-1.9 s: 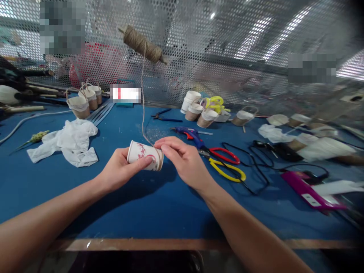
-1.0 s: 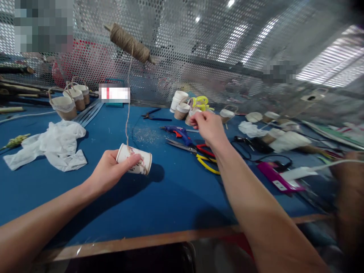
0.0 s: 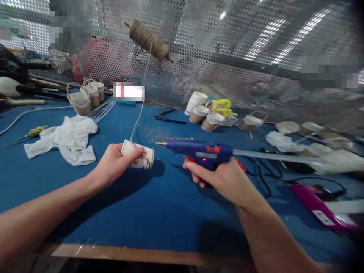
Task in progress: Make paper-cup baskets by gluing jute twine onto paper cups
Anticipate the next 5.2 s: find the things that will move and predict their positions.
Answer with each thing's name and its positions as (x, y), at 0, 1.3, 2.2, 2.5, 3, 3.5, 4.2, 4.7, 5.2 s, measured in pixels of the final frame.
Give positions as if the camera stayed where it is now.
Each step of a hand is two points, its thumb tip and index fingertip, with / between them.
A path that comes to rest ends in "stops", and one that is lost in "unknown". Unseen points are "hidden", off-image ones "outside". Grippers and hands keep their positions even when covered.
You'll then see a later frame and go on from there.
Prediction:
blue hot glue gun: (200, 152) (185, 166) (187, 167) (185, 168) (185, 169) (185, 167) (183, 160) (182, 159) (184, 162)
right hand: (186, 163)/(185, 166) (181, 173)/(178, 177) (183, 171)/(179, 177) (181, 172)/(179, 178) (183, 174)/(176, 178) (182, 170)/(179, 178) (179, 168)/(178, 172) (177, 166)/(180, 175) (179, 170)/(185, 180)

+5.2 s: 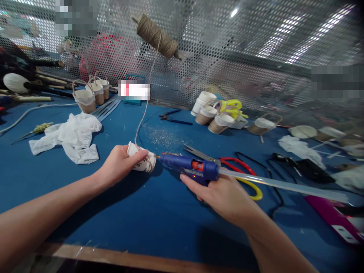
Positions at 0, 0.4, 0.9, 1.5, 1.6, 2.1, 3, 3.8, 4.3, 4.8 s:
blue hot glue gun: (191, 166) (192, 168) (188, 162) (192, 172) (192, 173) (192, 174) (190, 177) (190, 175) (192, 169) (191, 162)
right hand: (185, 174)/(190, 185) (186, 175)/(191, 188) (182, 168)/(184, 177) (189, 176)/(185, 183) (189, 178)/(182, 182) (188, 180)/(182, 185) (189, 180)/(182, 186) (189, 180)/(183, 186) (187, 175)/(187, 184) (181, 172)/(193, 185)

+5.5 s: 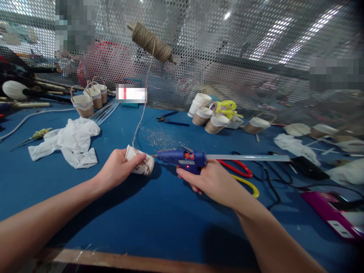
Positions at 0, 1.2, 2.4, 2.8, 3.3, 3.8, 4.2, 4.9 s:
white paper cup with pink print: (140, 162) (139, 162) (140, 160) (145, 165) (147, 170) (148, 174) (148, 174) (149, 170)
blue hot glue gun: (183, 159) (189, 169) (204, 132) (205, 143) stops
jute twine strand: (143, 114) (143, 115) (141, 111) (142, 111) (145, 120) (157, 120) (160, 118) (159, 113)
left hand: (147, 154)/(145, 162) (146, 153)/(143, 162) (147, 152)/(146, 161) (152, 162)/(152, 169) (155, 163)/(154, 171) (157, 165)/(156, 172) (157, 167)/(158, 172) (157, 174)/(159, 174)
right hand: (178, 170)/(189, 183) (182, 179)/(190, 191) (201, 132)/(205, 142) (172, 132)/(167, 149) (157, 144)/(159, 147) (167, 142)/(168, 145) (168, 141)/(169, 145) (165, 148)/(165, 152)

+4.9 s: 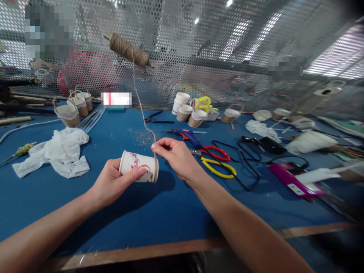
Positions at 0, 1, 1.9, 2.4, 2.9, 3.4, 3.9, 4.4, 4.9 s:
white paper cup with pink print: (139, 167) (136, 166) (129, 159) (131, 157) (134, 158) (132, 158) (136, 161) (140, 173) (139, 171)
jute twine strand: (143, 115) (138, 121) (133, 117) (133, 116) (133, 116) (133, 118) (135, 117) (130, 126) (133, 117)
left hand: (147, 169)/(149, 169) (141, 158)/(142, 161) (127, 143)/(136, 149) (132, 149)/(138, 153) (137, 153)/(140, 152) (138, 155)/(141, 155) (142, 163)/(144, 160) (146, 170)/(147, 180) (141, 157)/(146, 172)
right hand: (152, 145)/(153, 149) (147, 151)/(149, 156) (146, 156)/(147, 158) (151, 146)/(151, 156) (150, 153)/(153, 159) (149, 159)/(150, 162) (153, 146)/(151, 150) (141, 166)/(140, 163) (162, 138)/(161, 139)

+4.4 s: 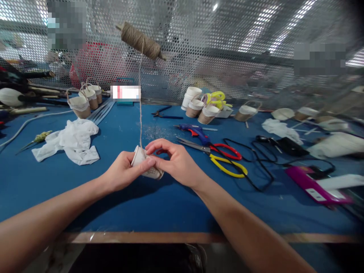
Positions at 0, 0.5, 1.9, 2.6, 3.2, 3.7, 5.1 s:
white paper cup with pink print: (148, 164) (147, 162) (142, 152) stops
blue hot glue gun: (197, 133) (197, 133) (186, 151) (185, 153) (186, 156) (190, 154) (186, 155)
jute twine strand: (140, 118) (143, 109) (136, 110) stops
left hand: (154, 161)/(154, 171) (150, 149)/(154, 164) (141, 139)/(146, 150) stops
right hand: (149, 157)/(148, 155) (171, 132)/(170, 133) (181, 163)/(186, 172) (190, 160)/(180, 164) (186, 163)/(181, 167) (188, 158)/(183, 168) (191, 163)/(181, 167)

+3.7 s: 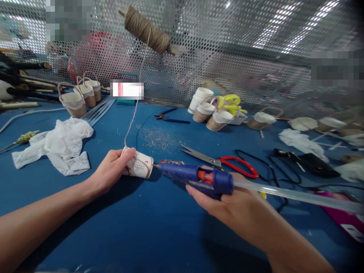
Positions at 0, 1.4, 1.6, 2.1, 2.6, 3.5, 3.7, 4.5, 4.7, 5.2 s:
blue hot glue gun: (199, 177) (193, 176) (193, 172) (192, 173) (191, 168) (194, 181) (193, 183) (190, 167) stops
right hand: (196, 181)/(188, 190) (200, 187)/(185, 187) (201, 183)/(183, 182) (202, 183)/(185, 184) (200, 182)/(182, 181) (201, 193)/(186, 192) (196, 194)/(188, 189) (188, 174)/(185, 180) (199, 180)/(187, 186) (198, 184)/(185, 183)

